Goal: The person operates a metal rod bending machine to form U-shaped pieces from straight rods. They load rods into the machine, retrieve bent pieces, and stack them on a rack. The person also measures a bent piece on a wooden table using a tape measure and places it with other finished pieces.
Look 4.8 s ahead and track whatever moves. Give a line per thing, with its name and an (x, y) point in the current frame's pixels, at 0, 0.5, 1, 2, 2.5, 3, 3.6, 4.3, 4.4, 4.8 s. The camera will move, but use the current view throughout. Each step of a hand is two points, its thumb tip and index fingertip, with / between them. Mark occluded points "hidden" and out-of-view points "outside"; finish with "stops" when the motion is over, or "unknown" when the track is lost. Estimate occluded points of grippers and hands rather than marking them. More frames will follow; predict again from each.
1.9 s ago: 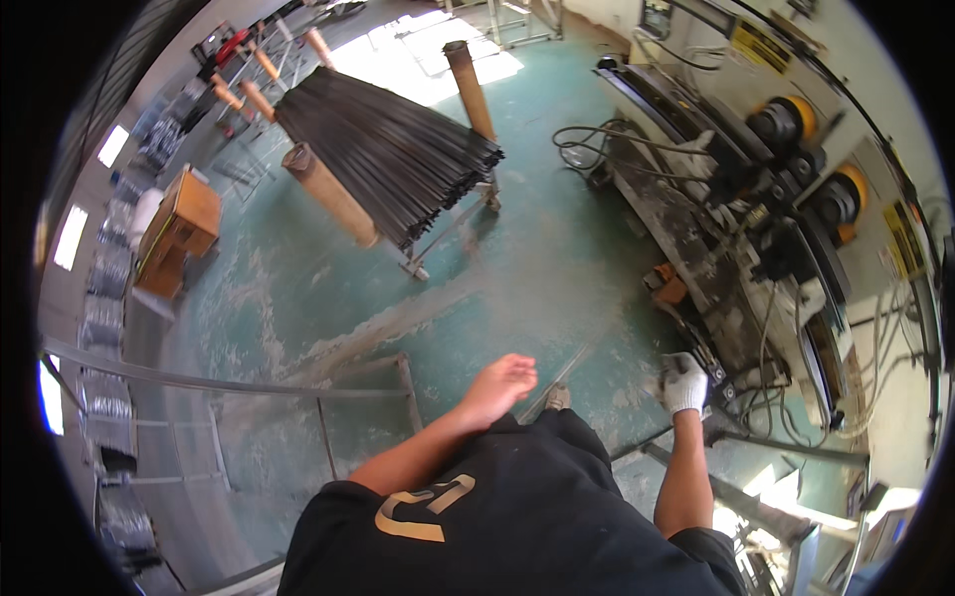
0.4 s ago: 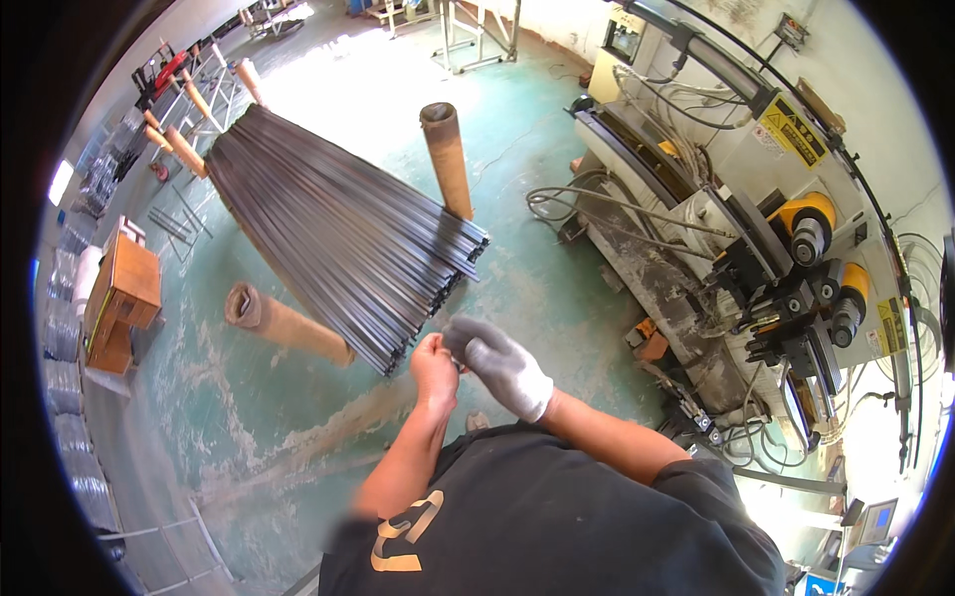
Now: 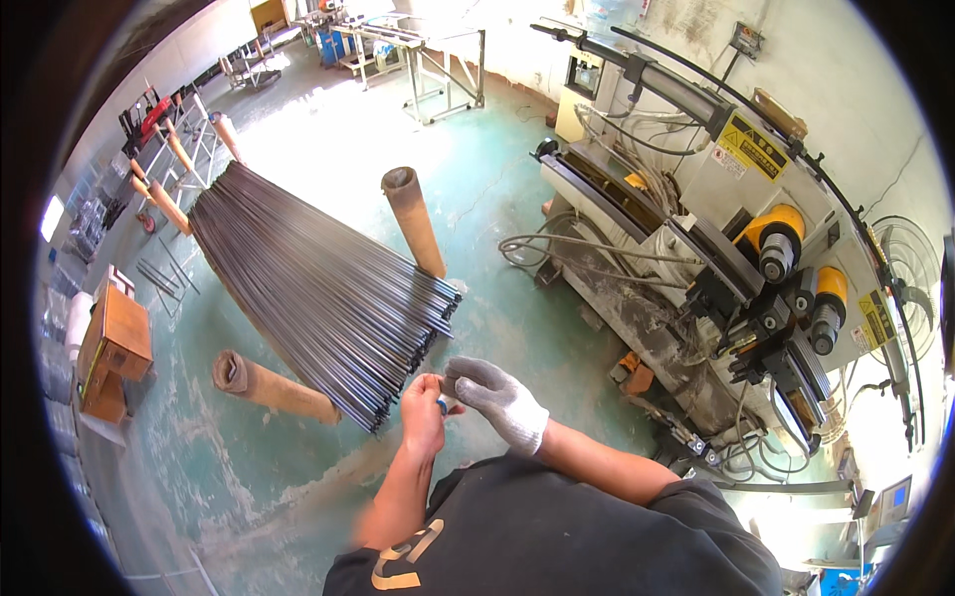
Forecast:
grey and white work gloves: (492, 399) (488, 403) (494, 414) (509, 408) (514, 406) (530, 404) (529, 399) (524, 400) (527, 401) (535, 408)
left hand: (435, 373)/(448, 380) (443, 376)/(454, 383) (456, 372)/(462, 382) (465, 369)/(472, 382) (474, 375)/(480, 381) (494, 378)/(498, 390) (484, 372)/(486, 383) (483, 365)/(483, 374) (482, 364)/(482, 373) (477, 365)/(475, 377)
right hand: (460, 384)/(453, 366) (453, 393)/(447, 370) (453, 421)/(449, 387) (476, 389)/(469, 379) (491, 389)/(482, 385) (497, 399)/(487, 388) (506, 384)/(491, 383) (492, 392)/(471, 380) (493, 395)/(473, 378) (515, 410)/(509, 403)

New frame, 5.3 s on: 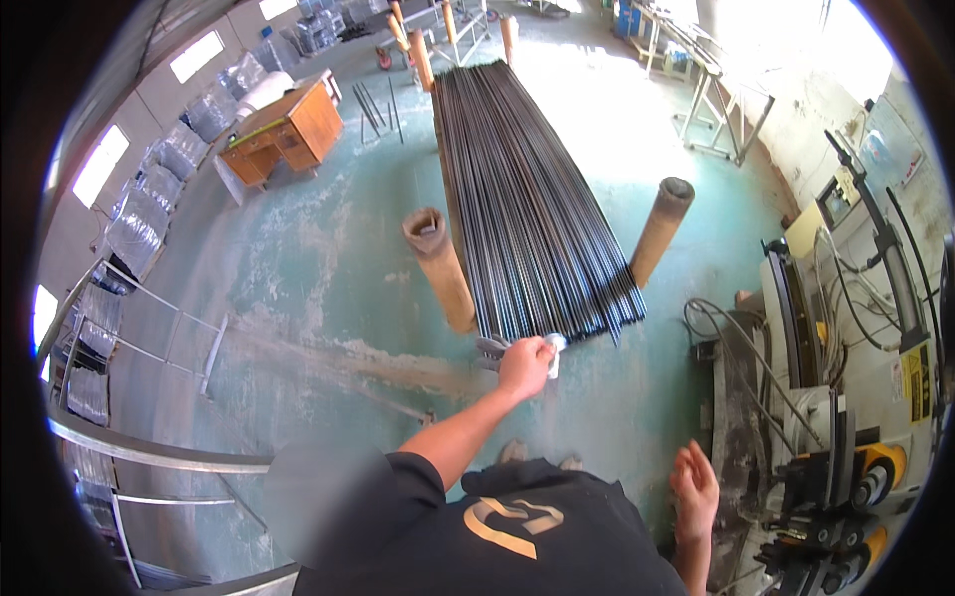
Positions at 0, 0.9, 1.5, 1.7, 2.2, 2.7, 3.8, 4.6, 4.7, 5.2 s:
grey and white work gloves: (519, 353) (488, 392) (334, 310) (350, 270) (368, 196) (329, 142) (320, 114) (281, 119) (290, 114) (276, 113)
left hand: (555, 348)/(545, 357) (499, 338)/(496, 357) (298, 281)/(308, 283) (310, 240)/(322, 238) (315, 164)/(344, 165) (305, 130)/(320, 129) (280, 109)/(289, 108) (262, 109)/(269, 109) (263, 107)/(270, 107) (258, 127)/(261, 128)
right hand: (685, 467)/(694, 443) (514, 346)/(482, 351) (371, 237)/(355, 251) (321, 252)/(326, 238) (353, 172)/(365, 166) (317, 127)/(320, 132) (304, 103)/(310, 112) (273, 110)/(275, 112) (279, 105)/(282, 110) (275, 103)/(278, 99)

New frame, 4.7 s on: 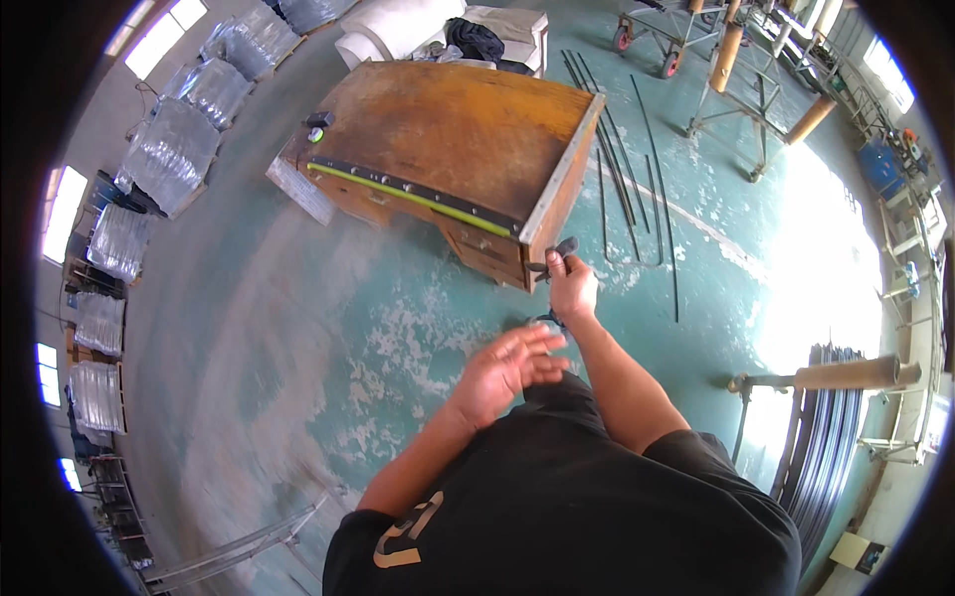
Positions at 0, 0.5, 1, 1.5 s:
grey and white work gloves: (557, 265) (481, 173) stops
left hand: (520, 344)/(543, 327) (437, 270)/(443, 271) (443, 291)/(444, 293) (473, 314)/(481, 309)
right hand: (547, 255)/(547, 267) (498, 163)/(506, 142) (616, 327)/(621, 332) (603, 366)/(613, 364)

